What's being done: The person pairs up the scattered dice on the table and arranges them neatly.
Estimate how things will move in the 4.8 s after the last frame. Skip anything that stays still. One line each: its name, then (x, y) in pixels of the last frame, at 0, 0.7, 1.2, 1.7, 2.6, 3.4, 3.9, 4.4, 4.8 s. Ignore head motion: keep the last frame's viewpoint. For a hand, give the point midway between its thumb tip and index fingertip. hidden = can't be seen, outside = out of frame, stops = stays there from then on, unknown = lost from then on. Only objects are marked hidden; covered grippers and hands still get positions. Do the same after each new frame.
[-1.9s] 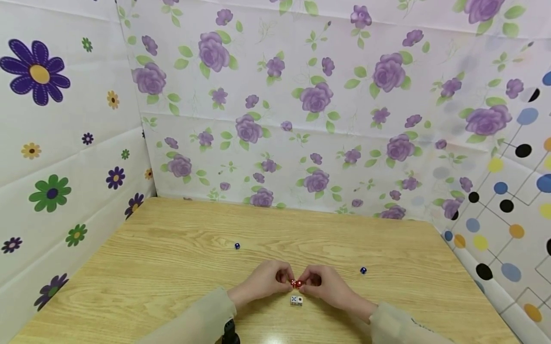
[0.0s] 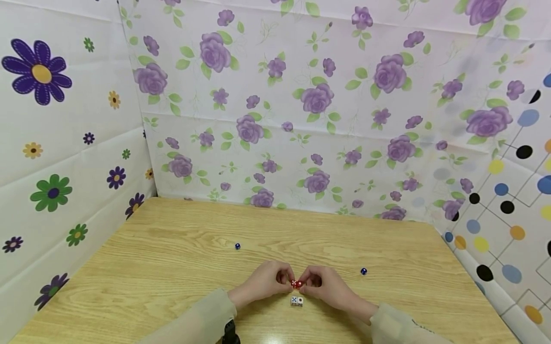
blue die: (238, 247) (238, 247) (238, 247) (238, 247) (238, 247) (237, 247) (238, 247) (248, 250) (259, 255)
left hand: (289, 282) (289, 283) (289, 282) (271, 264) (236, 243) (235, 245) (236, 246) (245, 249) (257, 254)

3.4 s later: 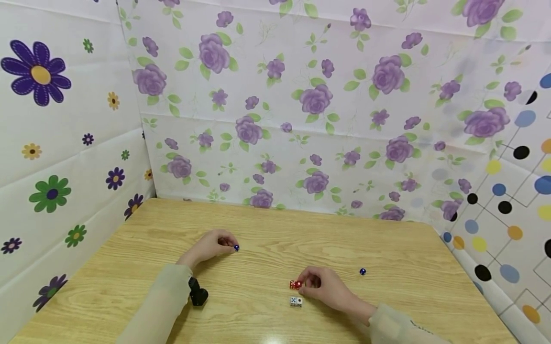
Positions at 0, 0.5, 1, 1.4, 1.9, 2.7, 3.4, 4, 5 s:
blue die: (236, 247) (237, 247) (247, 250) (258, 256) (271, 260) (282, 266) (291, 271) stops
left hand: (234, 246) (235, 246) (244, 250) (256, 254) (268, 260) (280, 266) (288, 269) stops

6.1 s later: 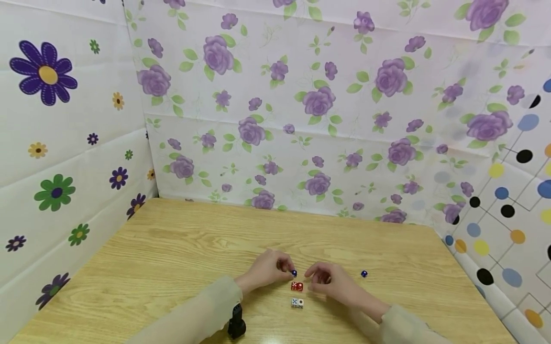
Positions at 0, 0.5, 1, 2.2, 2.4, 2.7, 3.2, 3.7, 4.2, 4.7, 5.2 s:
blue die: (364, 273) (364, 273) (364, 273) (357, 272) (350, 271) (340, 271) (324, 272) (311, 272) (304, 274) stops
right hand: (304, 278) (334, 259) (356, 262) (351, 270) (345, 269) (334, 269) (319, 270) (305, 270) (300, 272) stops

